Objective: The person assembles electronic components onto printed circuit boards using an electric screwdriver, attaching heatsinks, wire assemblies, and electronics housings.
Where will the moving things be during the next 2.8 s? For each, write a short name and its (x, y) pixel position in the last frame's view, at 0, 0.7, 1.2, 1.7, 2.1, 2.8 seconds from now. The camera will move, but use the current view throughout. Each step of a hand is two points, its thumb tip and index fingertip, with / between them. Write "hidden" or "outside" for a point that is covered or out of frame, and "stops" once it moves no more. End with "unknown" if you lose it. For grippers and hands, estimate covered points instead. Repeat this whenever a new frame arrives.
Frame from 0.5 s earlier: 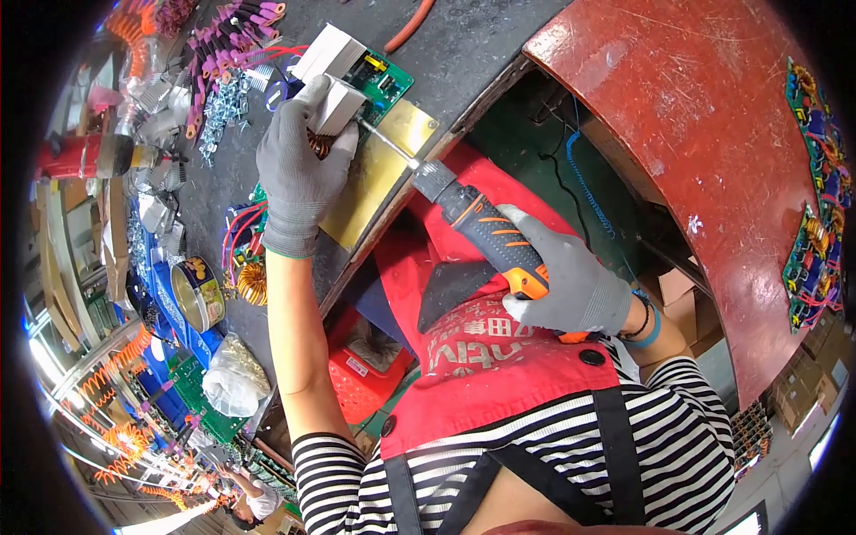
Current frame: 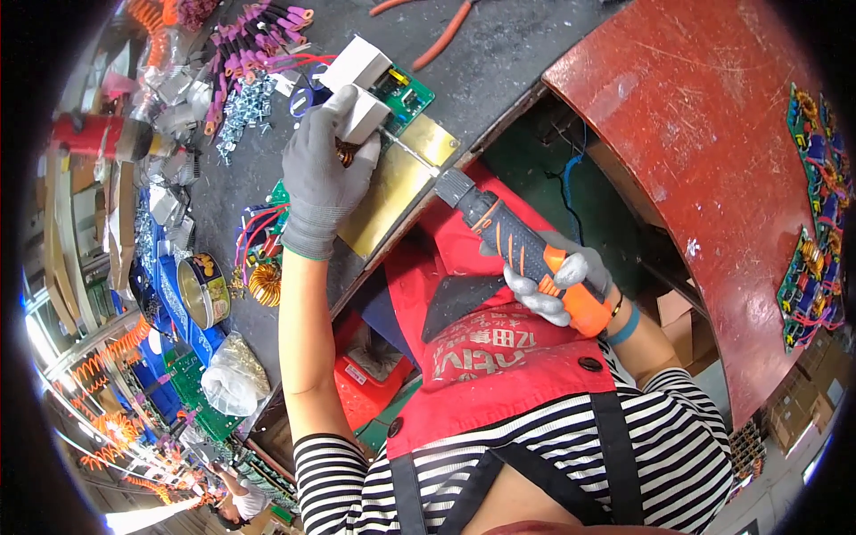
orange and grey electric screwdriver: (515, 243) (519, 245) (458, 289) (457, 302) (456, 289) (477, 241)
small silver screw: hidden hidden hidden (269, 268) (284, 234) (316, 143)
left hand: (371, 139)/(352, 94) (253, 132)/(249, 123) (236, 230)/(257, 211) (248, 272)/(272, 249) (262, 262)/(251, 235) (288, 277)/(272, 273)
right hand: (563, 279)/(496, 253) (546, 315)/(511, 246) (509, 355)/(461, 291) (522, 368)/(458, 311) (497, 346)/(447, 258) (506, 312)/(475, 214)

